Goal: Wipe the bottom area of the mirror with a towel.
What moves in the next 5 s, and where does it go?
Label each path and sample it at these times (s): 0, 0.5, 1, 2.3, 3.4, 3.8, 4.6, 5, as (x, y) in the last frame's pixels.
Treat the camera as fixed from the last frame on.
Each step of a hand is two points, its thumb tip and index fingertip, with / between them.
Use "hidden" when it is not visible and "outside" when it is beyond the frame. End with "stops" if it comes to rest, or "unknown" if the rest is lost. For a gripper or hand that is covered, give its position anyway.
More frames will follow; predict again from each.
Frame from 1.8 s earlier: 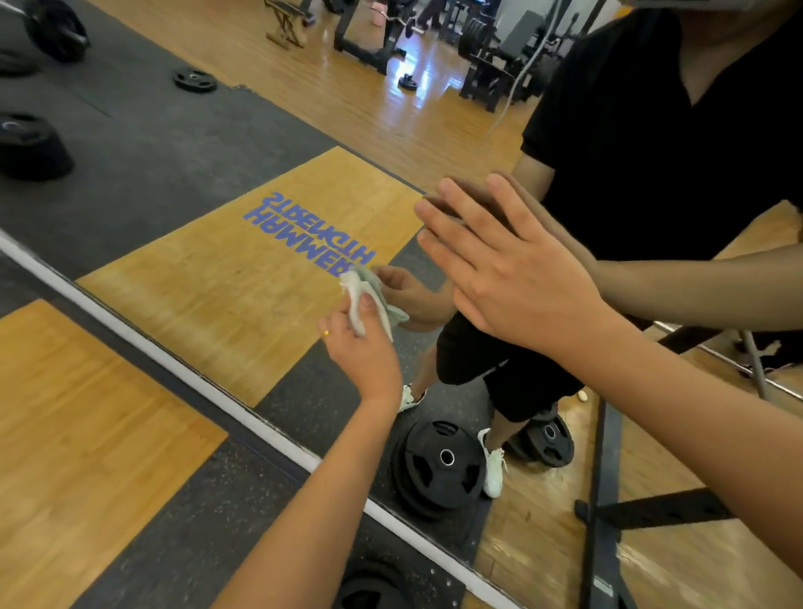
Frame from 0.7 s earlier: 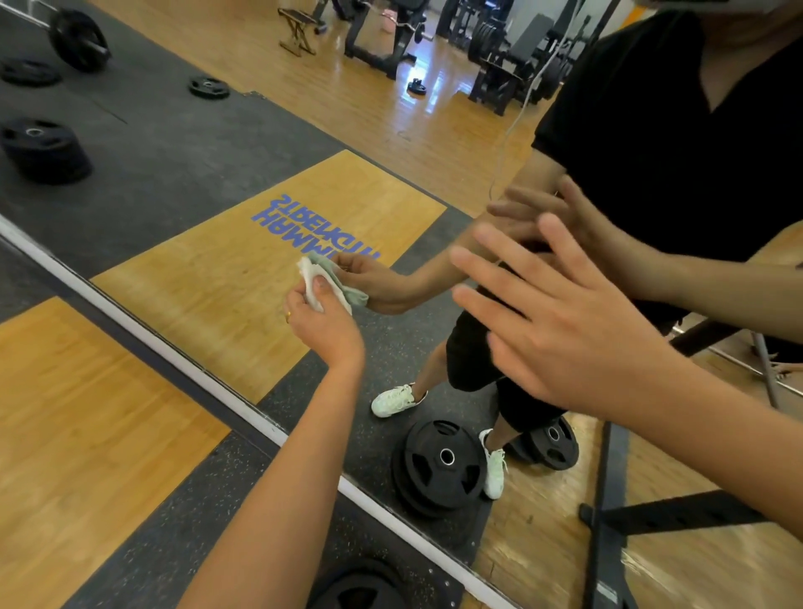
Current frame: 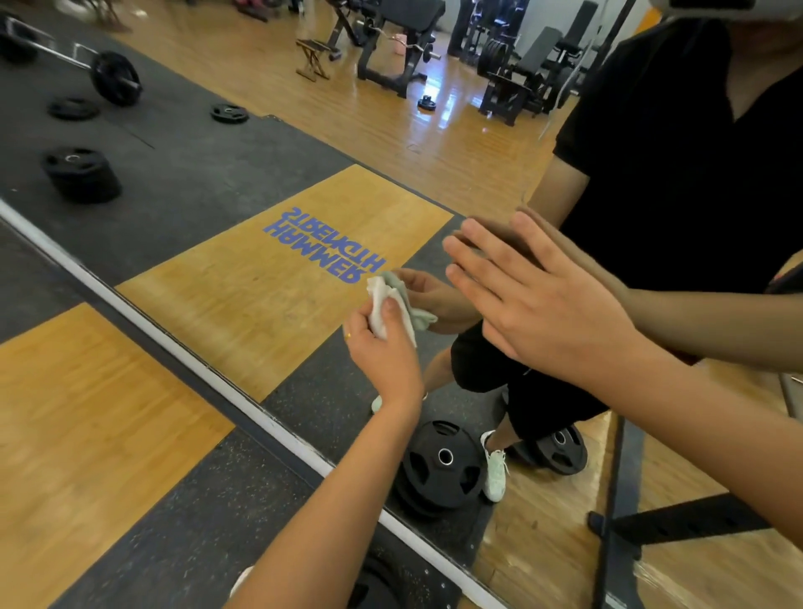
small white towel: (389, 309) (353, 305) (353, 312) (451, 347) (484, 385) (511, 403) (508, 442) (629, 480)
left hand: (386, 303)/(385, 310) (349, 302)/(356, 313) (350, 307)/(352, 312) (453, 347)/(454, 351) (478, 383)/(459, 357) (508, 407)/(491, 383) (516, 442)/(493, 431) (632, 489)/(604, 464)
right hand: (487, 300)/(460, 241) (491, 303)/(465, 252) (494, 302)/(467, 245) (485, 307)/(468, 258) (675, 415)/(644, 356) (696, 421)/(667, 359) (702, 417)/(674, 356) (699, 420)/(676, 357)

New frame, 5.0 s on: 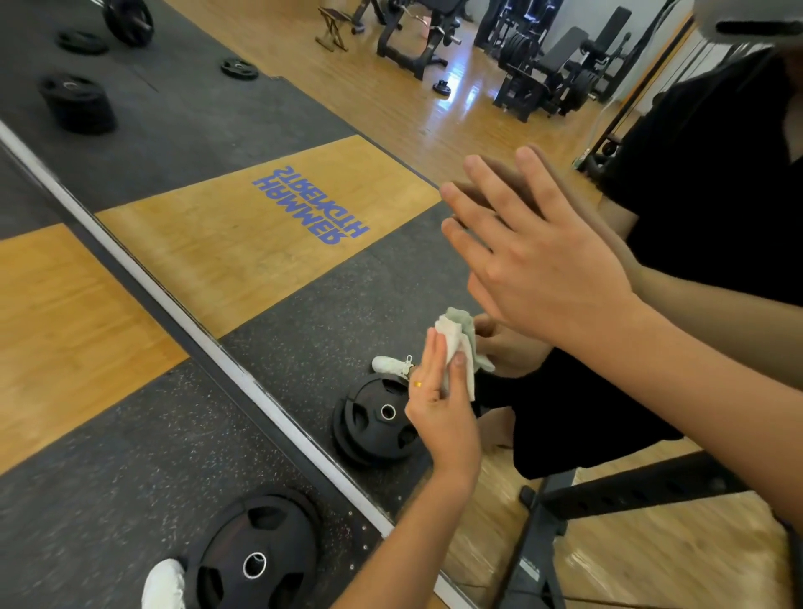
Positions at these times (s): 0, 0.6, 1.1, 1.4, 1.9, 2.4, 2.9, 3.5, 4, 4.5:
small white towel: (454, 349) (473, 338) (476, 350) (511, 377) (550, 415) (562, 400) (527, 394) (557, 421) (579, 465) (597, 474)
left hand: (455, 357)/(435, 334) (477, 351)/(458, 319) (477, 355)/(468, 331) (515, 382)/(502, 357) (547, 420)/(534, 401) (556, 407)/(546, 389) (524, 398)/(513, 382) (559, 422)/(543, 406) (584, 460)/(574, 456) (588, 474)/(589, 441)
right hand: (476, 255)/(468, 200) (505, 293)/(482, 243) (662, 316)/(644, 257) (658, 310)/(643, 258) (649, 321)/(638, 262) (643, 330)/(631, 265) (653, 313)/(637, 264) (642, 319)/(642, 261) (666, 409)/(657, 359) (635, 547)/(634, 507)

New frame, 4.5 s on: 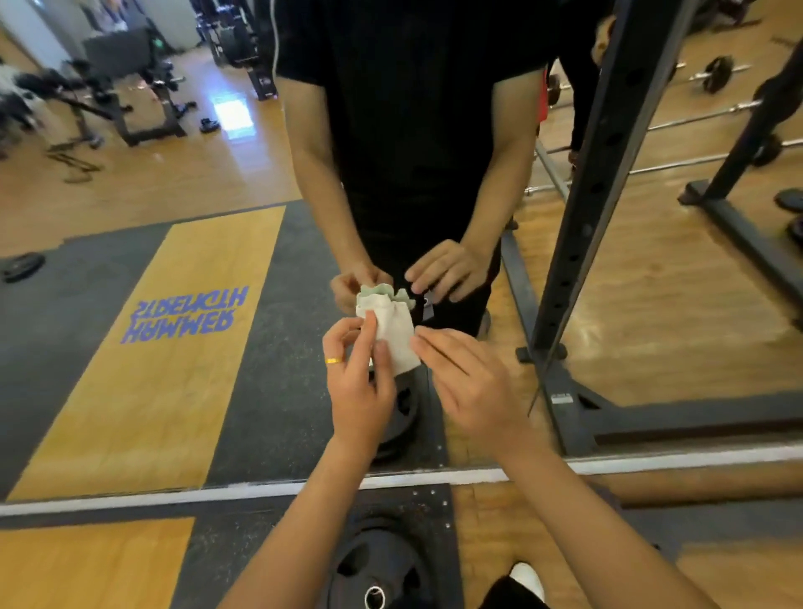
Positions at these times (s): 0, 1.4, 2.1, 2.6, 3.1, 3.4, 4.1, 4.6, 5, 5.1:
small white towel: (389, 330) (451, 332) (443, 344) (525, 340) (500, 337) (477, 356) (534, 368) (507, 367) (456, 379) (444, 382)
left hand: (377, 338)/(370, 315) (321, 375)/(355, 356) (319, 374)/(357, 362) (318, 374)/(356, 364) (324, 379)/(362, 362) (329, 375)/(364, 353) (334, 364)/(369, 351) (339, 373)/(364, 342) (339, 373)/(366, 345) (339, 369)/(369, 349)
right hand: (440, 353)/(422, 329) (449, 340)/(455, 342) (435, 350)/(444, 349) (517, 343)/(522, 345) (492, 342)/(505, 337) (475, 360)/(482, 351) (532, 370)/(535, 369) (505, 375)/(514, 368) unknown

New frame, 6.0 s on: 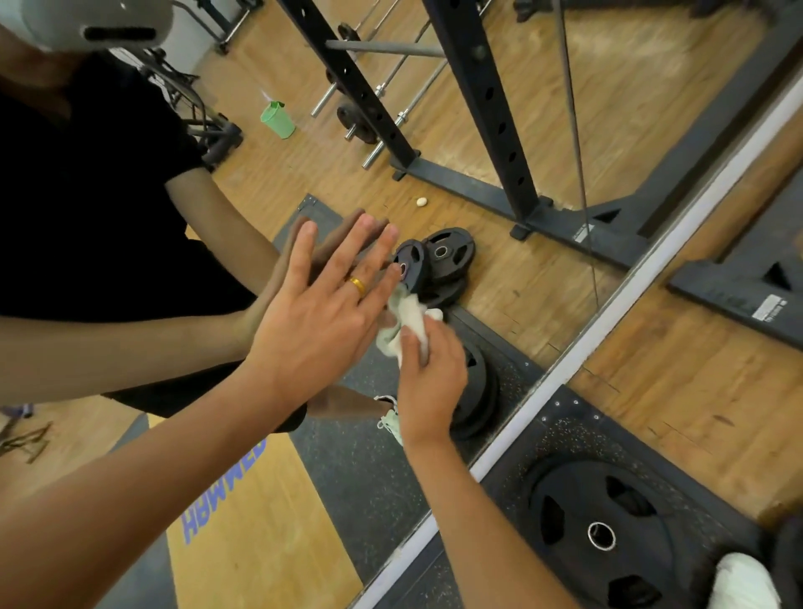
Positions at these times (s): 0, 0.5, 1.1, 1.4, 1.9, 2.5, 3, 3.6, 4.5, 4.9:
small white towel: (412, 324) (416, 323) (373, 366) (404, 333) (382, 371) (326, 440) (281, 494) (250, 538) (221, 574) (229, 565)
left hand: (384, 305)/(389, 250) (344, 359)/(368, 313) (276, 404)/(295, 334) (280, 405)/(297, 333) (278, 400)/(295, 334) (276, 410)/(292, 336) (277, 406)/(296, 337) (272, 418)/(293, 347) (132, 575)/(158, 525) (135, 586)/(166, 530)
right hand: (412, 326)/(416, 310) (414, 326)/(426, 306) (381, 376)/(381, 362) (412, 343)/(412, 335) (387, 379)/(386, 374) (334, 448)/(332, 431) (290, 505)/(283, 490) (259, 548)/(253, 535) (225, 580)/(231, 561) (229, 575)/(239, 559)

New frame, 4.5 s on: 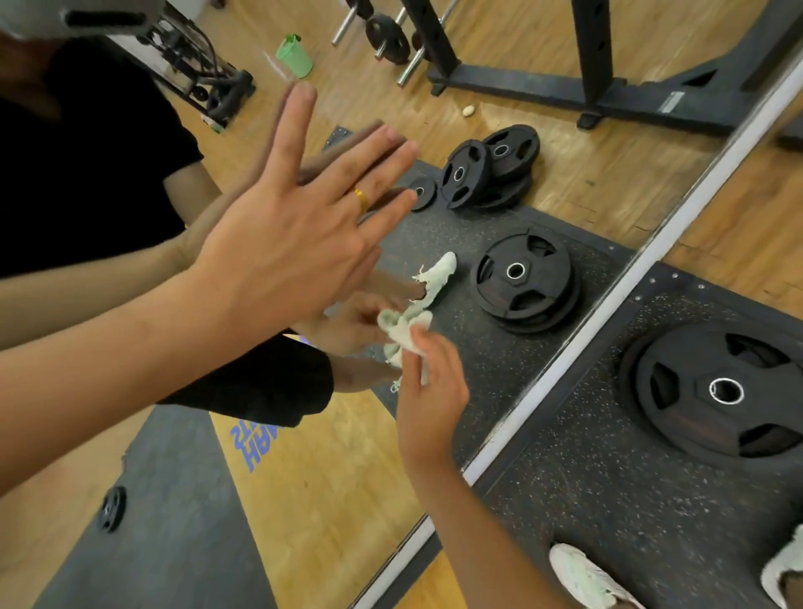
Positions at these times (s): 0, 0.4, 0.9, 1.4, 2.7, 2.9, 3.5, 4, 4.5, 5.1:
small white towel: (409, 337) (415, 331) (377, 371) (365, 382) (368, 395) (331, 433) (318, 460) (304, 472) (282, 511) (279, 517)
left hand: (382, 238)/(414, 168) (387, 250)/(422, 180) (384, 246)/(408, 174) (385, 244)/(409, 176) (217, 448)/(234, 382) (224, 451)/(237, 384) (227, 503)/(242, 390) (225, 466)/(245, 393) (216, 483)/(239, 419) (116, 604)/(128, 555)
right hand: (415, 342)/(419, 324) (417, 340)/(426, 323) (384, 376)/(386, 360) (375, 388)/(370, 371) (374, 400)/(374, 378) (338, 441)/(339, 421) (325, 467)/(326, 444) (312, 482)/(312, 460) (286, 512)/(298, 487) (279, 522)/(298, 485)

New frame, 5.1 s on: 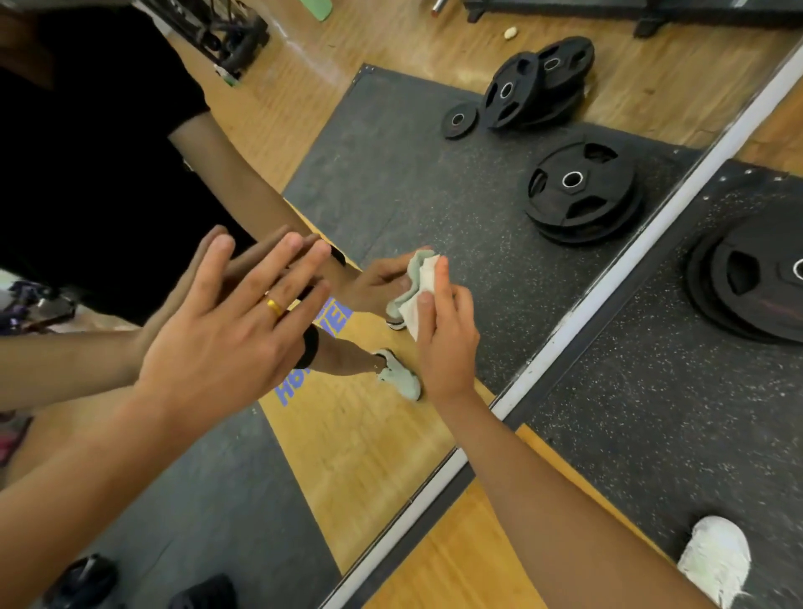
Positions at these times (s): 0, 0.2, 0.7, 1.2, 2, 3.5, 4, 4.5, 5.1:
small white towel: (423, 293) (432, 290) (410, 329) (362, 347) (392, 376) (298, 433) (311, 436) (283, 446) (327, 442)
left hand: (299, 312)/(310, 262) (299, 311)/(307, 262) (305, 315)/(307, 267) (310, 332)/(304, 272) (307, 375)/(310, 326) (181, 461)/(182, 408) (183, 461)/(186, 409) (181, 463)/(177, 415) (176, 474)/(183, 423)
right hand: (426, 295)/(443, 260) (439, 291)/(459, 263) (419, 325)/(440, 301) (377, 342)/(395, 315) (401, 371)/(418, 350) (306, 429)/(321, 402) (318, 431)/(328, 404) (293, 439)/(303, 410) (339, 440)/(355, 417)

